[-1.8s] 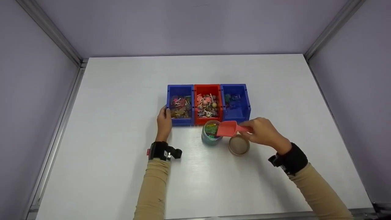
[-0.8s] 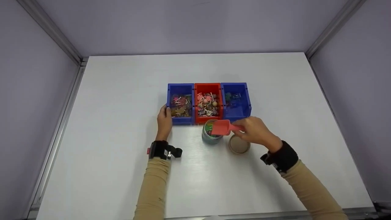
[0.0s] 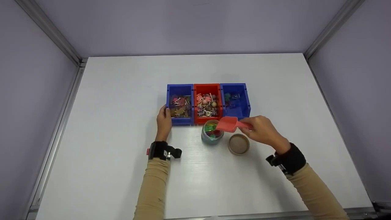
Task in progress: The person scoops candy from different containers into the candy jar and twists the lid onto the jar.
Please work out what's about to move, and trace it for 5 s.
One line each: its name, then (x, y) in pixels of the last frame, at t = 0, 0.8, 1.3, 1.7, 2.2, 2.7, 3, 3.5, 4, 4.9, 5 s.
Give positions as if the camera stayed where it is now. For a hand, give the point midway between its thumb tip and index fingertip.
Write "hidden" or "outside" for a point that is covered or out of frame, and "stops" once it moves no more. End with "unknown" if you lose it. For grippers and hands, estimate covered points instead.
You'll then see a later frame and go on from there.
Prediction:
pink plastic scoop: (230, 124) (241, 115) (238, 113) (234, 113) (231, 112) (233, 112) (233, 110) (236, 110) (234, 110) (233, 103) (232, 103)
right hand: (239, 125) (250, 117) (247, 112) (242, 110) (237, 111) (236, 113) (237, 112) (244, 112) (240, 113) (235, 112) (235, 112)

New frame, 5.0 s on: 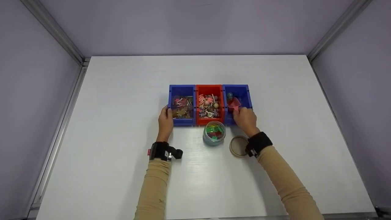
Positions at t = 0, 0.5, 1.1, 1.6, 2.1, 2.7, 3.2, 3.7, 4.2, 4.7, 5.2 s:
pink plastic scoop: (235, 105) (235, 104) (236, 104) (237, 103) (238, 104) (240, 107) (244, 110) (247, 114) (241, 120) (237, 128) (235, 132)
right hand: (237, 113) (237, 112) (238, 112) (241, 112) (243, 112) (246, 115) (251, 117) (255, 121) (251, 127) (247, 133) (245, 136)

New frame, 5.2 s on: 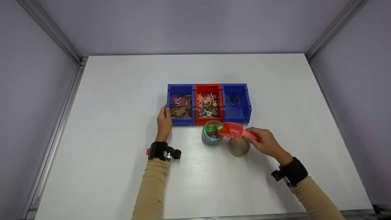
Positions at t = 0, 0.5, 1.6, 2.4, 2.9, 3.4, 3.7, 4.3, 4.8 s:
pink plastic scoop: (233, 131) (233, 131) (231, 130) (229, 128) (232, 128) (239, 123) (241, 120) (243, 113) (240, 113)
right hand: (244, 135) (243, 136) (240, 132) (239, 130) (243, 131) (250, 126) (252, 124) (249, 119) (245, 119)

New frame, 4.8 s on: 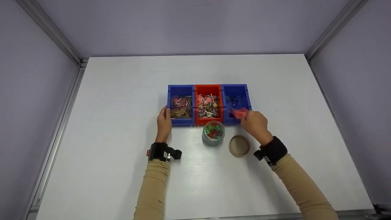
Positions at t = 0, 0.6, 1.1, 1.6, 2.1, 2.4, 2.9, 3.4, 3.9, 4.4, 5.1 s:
pink plastic scoop: (240, 113) (238, 112) (238, 108) (238, 105) (237, 102) (237, 102) (238, 102) (238, 103) (239, 106) (240, 108) (242, 109)
right hand: (245, 119) (243, 116) (242, 112) (241, 110) (239, 110) (239, 110) (240, 111) (241, 112) (243, 114) (245, 115) (248, 118)

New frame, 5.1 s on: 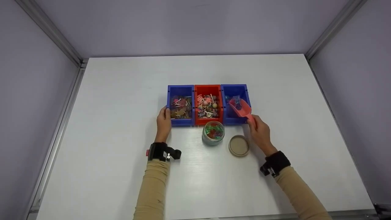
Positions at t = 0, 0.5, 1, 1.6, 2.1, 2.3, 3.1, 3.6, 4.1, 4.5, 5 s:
pink plastic scoop: (242, 109) (243, 112) (240, 119) (236, 127) (233, 131) (233, 132) (232, 131) (229, 132) (231, 129) stops
right hand: (248, 118) (250, 120) (249, 125) (247, 132) (244, 136) (244, 135) (243, 134) (240, 134) (242, 130) stops

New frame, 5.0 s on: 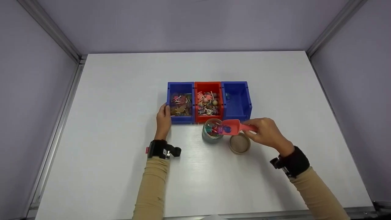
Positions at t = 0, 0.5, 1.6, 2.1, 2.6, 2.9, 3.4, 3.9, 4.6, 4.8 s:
pink plastic scoop: (232, 127) (229, 126) (232, 125) (228, 126) (228, 122) (224, 125) (231, 119) (241, 111) (239, 108) (238, 109)
right hand: (243, 128) (239, 127) (243, 125) (239, 126) (238, 122) (235, 126) (242, 121) (250, 115) (245, 112) (244, 112)

